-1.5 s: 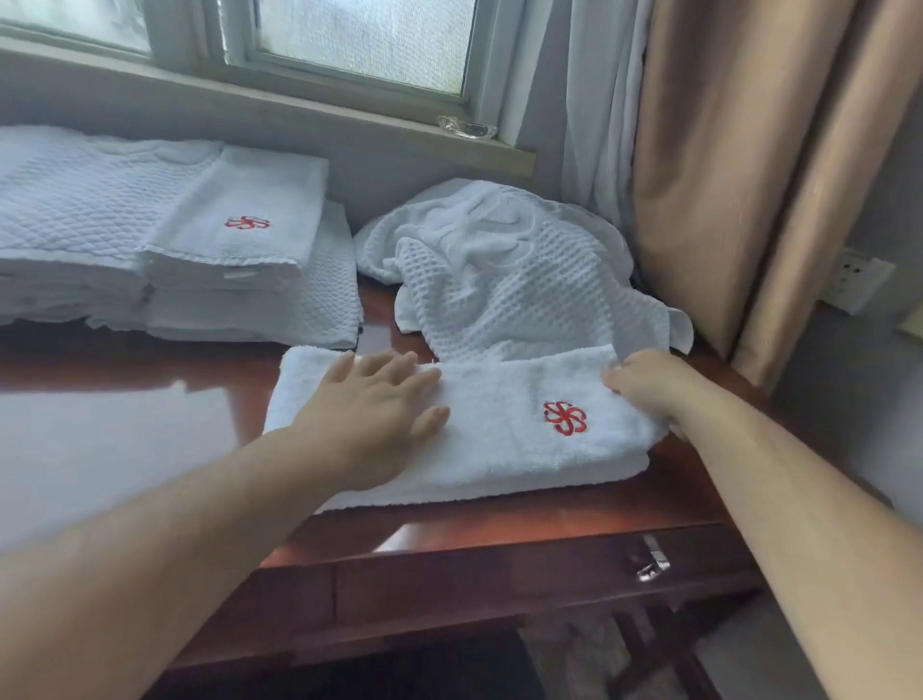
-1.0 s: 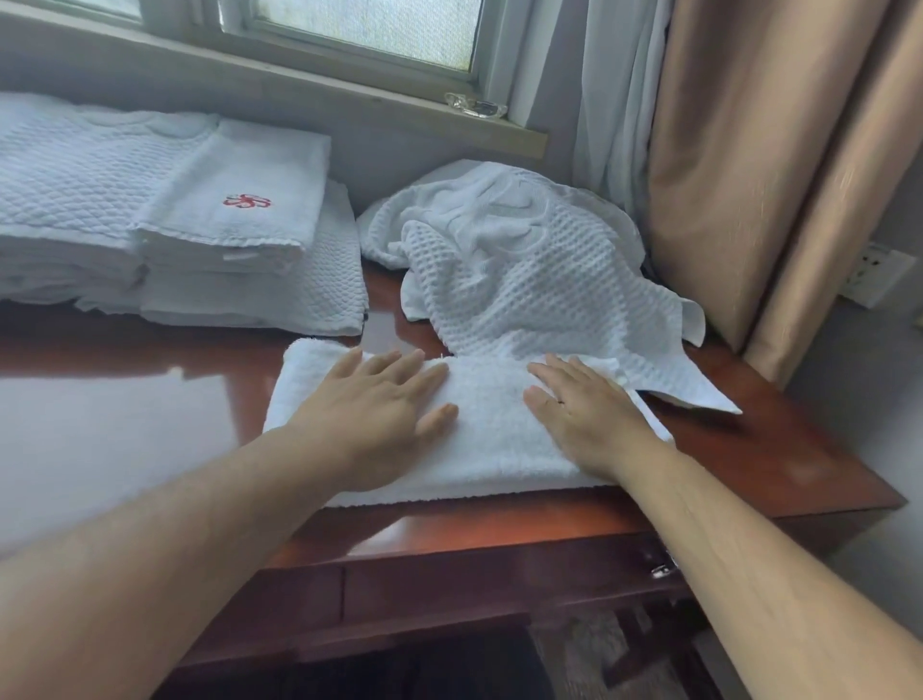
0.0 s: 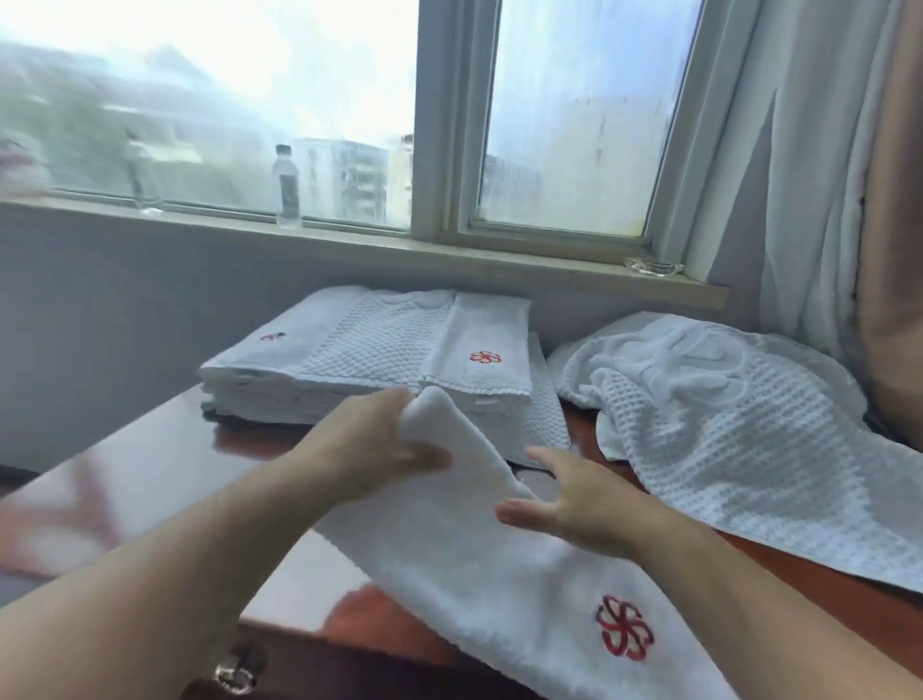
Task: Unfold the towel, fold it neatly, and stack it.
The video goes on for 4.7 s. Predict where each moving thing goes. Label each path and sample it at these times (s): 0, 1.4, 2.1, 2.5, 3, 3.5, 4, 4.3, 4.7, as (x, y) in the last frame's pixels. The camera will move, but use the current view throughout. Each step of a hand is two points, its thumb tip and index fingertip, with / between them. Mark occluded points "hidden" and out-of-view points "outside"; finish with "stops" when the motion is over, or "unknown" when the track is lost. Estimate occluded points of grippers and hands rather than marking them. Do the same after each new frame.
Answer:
white hand towel with red flower logo: (505, 570) (400, 354) (384, 346) (396, 346) (391, 341) (384, 329) stops
left hand: (450, 456)/(413, 435) (366, 387)/(372, 379) (348, 323)/(338, 345) (358, 314)/(335, 317) (395, 350)/(353, 315) (396, 348)/(353, 320) (397, 391)/(390, 366) (551, 461)/(550, 444) (649, 439)/(646, 419)
right hand: (491, 510)/(517, 461) (425, 271)/(421, 276) (412, 296)/(413, 314) (431, 297)/(430, 312) (392, 304)/(398, 320) (408, 321)/(415, 318) (437, 418)/(428, 411) (658, 457)/(648, 471) (721, 439)/(714, 454)

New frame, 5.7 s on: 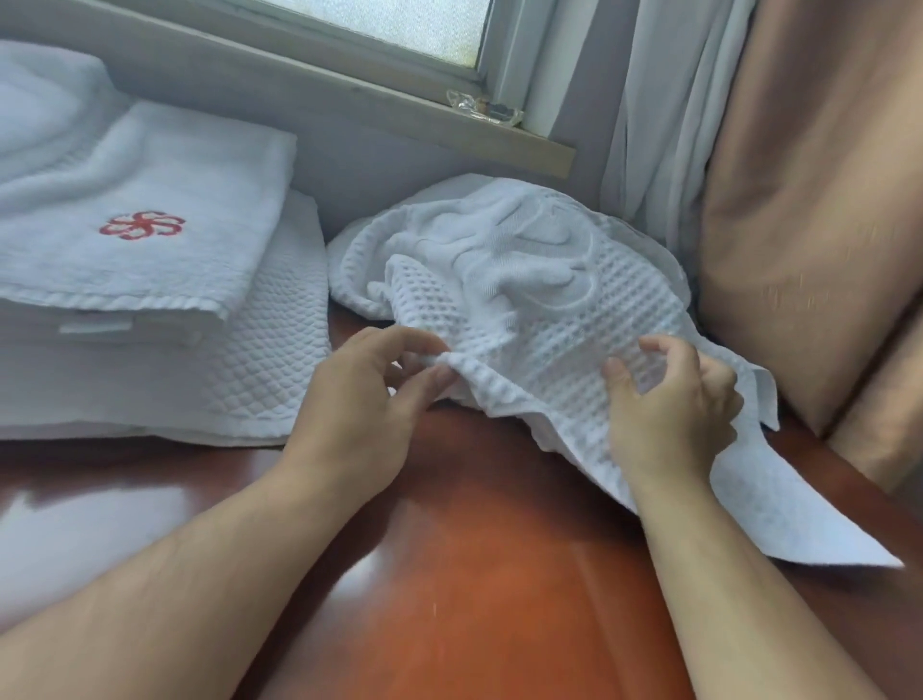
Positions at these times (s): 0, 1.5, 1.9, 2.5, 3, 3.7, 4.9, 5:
white waffle-textured towel: (562, 332) (571, 309) (705, 446) outside outside outside outside outside
left hand: (451, 369)/(454, 354) (403, 284)/(420, 297) unknown
right hand: (606, 358)/(638, 341) (513, 360)/(511, 373) (792, 344)/(687, 387) (435, 664)/(451, 558) (520, 604)/(474, 554) (341, 559)/(355, 539) outside/(121, 534) outside/(69, 552)

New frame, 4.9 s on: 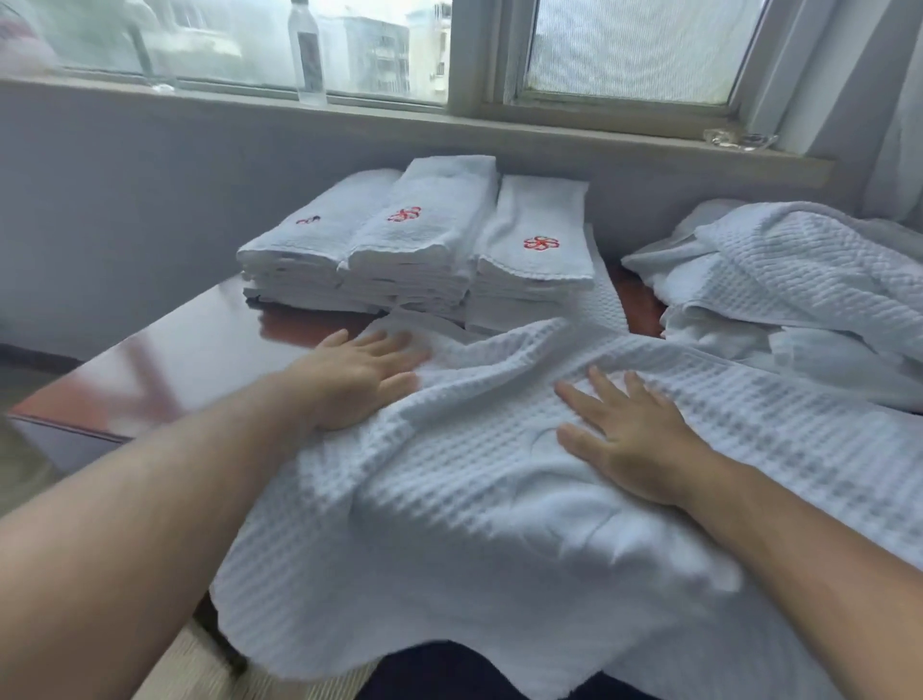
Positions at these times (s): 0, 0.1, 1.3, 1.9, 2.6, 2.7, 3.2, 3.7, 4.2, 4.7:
white waffle-textured towel: (555, 498) (545, 498) (655, 526) (690, 519) (697, 495) (693, 493) (686, 488) (657, 512) (665, 537) (701, 563)
left hand: (418, 370)/(429, 342) (396, 364)/(401, 337) (756, 462)/(728, 404) (770, 448)/(736, 392) (679, 368)/(664, 327) (669, 353)/(662, 337) (704, 344)/(703, 348) (756, 455)/(771, 437) (757, 475)/(756, 452) (844, 523)/(793, 515)
right hand: (560, 430)/(554, 379) (550, 430)/(540, 379) outside outside (839, 398)/(844, 425) (842, 393)/(849, 425) (911, 353)/(876, 428) outside/(914, 403) outside outside

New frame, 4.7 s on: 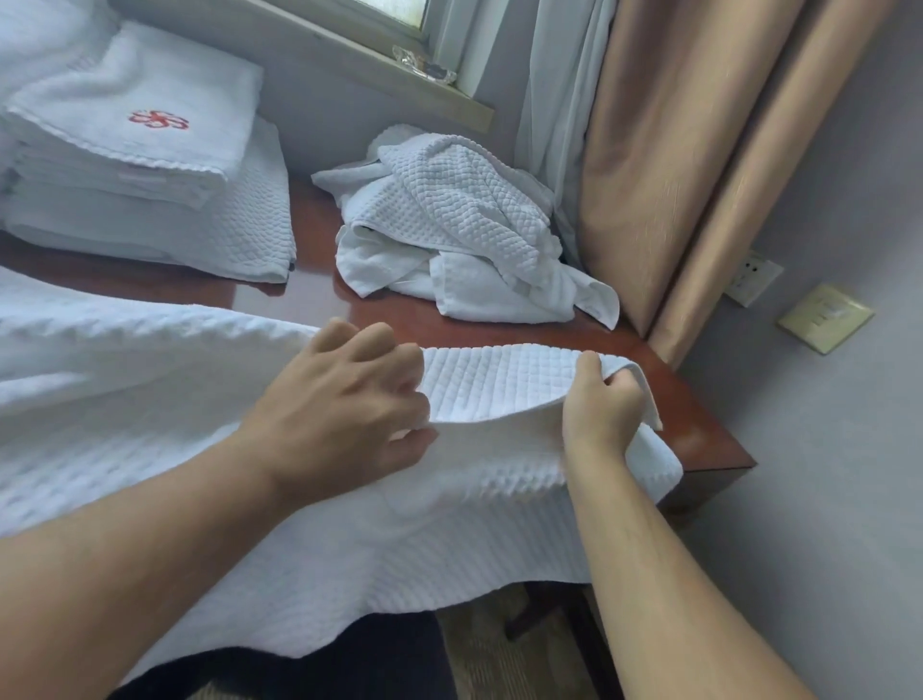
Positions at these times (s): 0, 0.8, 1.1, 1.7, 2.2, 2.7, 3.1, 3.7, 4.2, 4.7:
white waffle-textured towel: (332, 483) (328, 508) (331, 509) (288, 468) (302, 435) (281, 448) (239, 451) (222, 461) (206, 476) (248, 460)
left hand: (432, 417)/(398, 418) (451, 487)/(434, 471) (434, 469)/(446, 437) (270, 380)/(258, 334) (211, 276)/(200, 244) outside outside outside outside outside
right hand: (591, 359)/(579, 382) (610, 407)/(627, 348) (515, 396)/(545, 375) (411, 354)/(473, 339) (399, 306)/(409, 332) (232, 353)/(271, 327) (186, 370)/(178, 334) (92, 400)/(80, 370) (26, 437)/(106, 423) (116, 389)/(160, 327)

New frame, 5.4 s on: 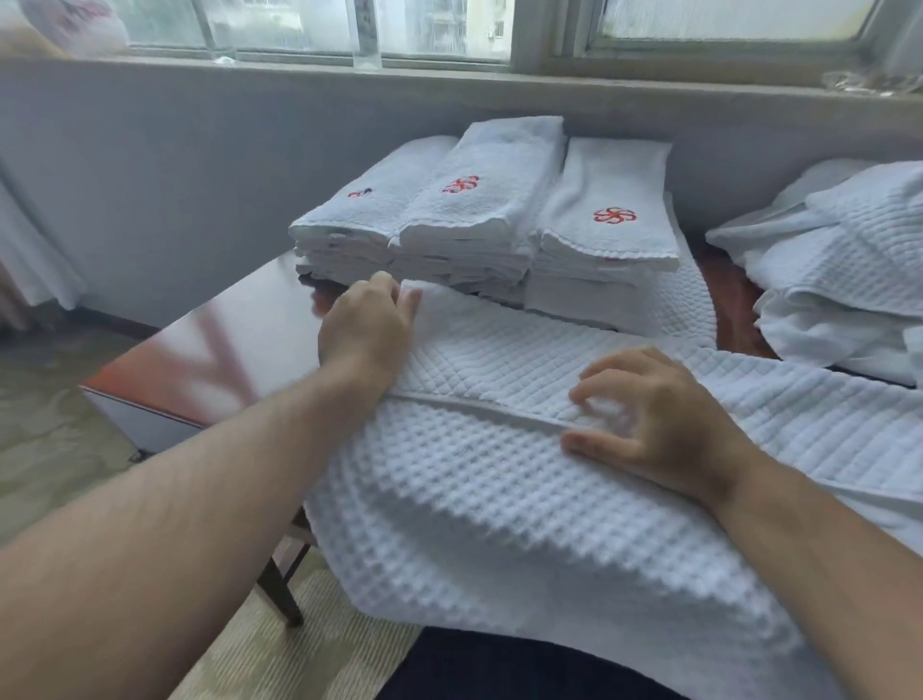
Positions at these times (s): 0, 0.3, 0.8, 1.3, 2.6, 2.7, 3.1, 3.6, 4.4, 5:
white waffle-textured towel: (649, 483) (636, 489) (673, 486) (678, 493) (703, 499) (704, 499) (699, 504) (707, 510) (711, 522) (765, 507)
left hand: (413, 283)/(397, 307) (404, 311)/(377, 329) (423, 338)/(426, 298) (884, 502)/(850, 453) outside outside outside outside outside outside
right hand: (561, 434)/(572, 407) (576, 399)/(594, 409) (614, 445)/(600, 407) outside outside outside outside outside outside outside

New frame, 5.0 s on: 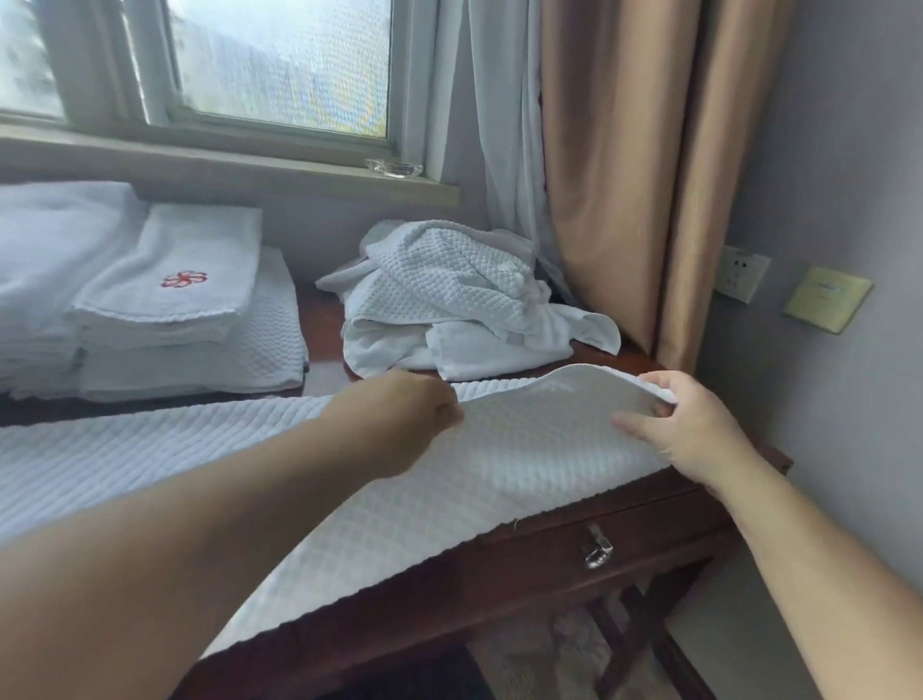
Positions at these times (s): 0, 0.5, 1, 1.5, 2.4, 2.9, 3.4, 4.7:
white waffle-textured towel: (332, 498) (398, 465) (317, 464) (317, 464) (205, 479) (250, 470) (254, 469) (317, 462)
left hand: (460, 403)/(432, 428) (459, 376)/(445, 375) (291, 392)/(294, 379) outside outside outside outside outside
right hand: (611, 413)/(629, 389) (609, 358)/(627, 385) (403, 417)/(416, 423) (66, 499)/(75, 418) outside/(15, 432) (110, 397)/(150, 412) (128, 404)/(155, 412) (95, 452)/(89, 470)

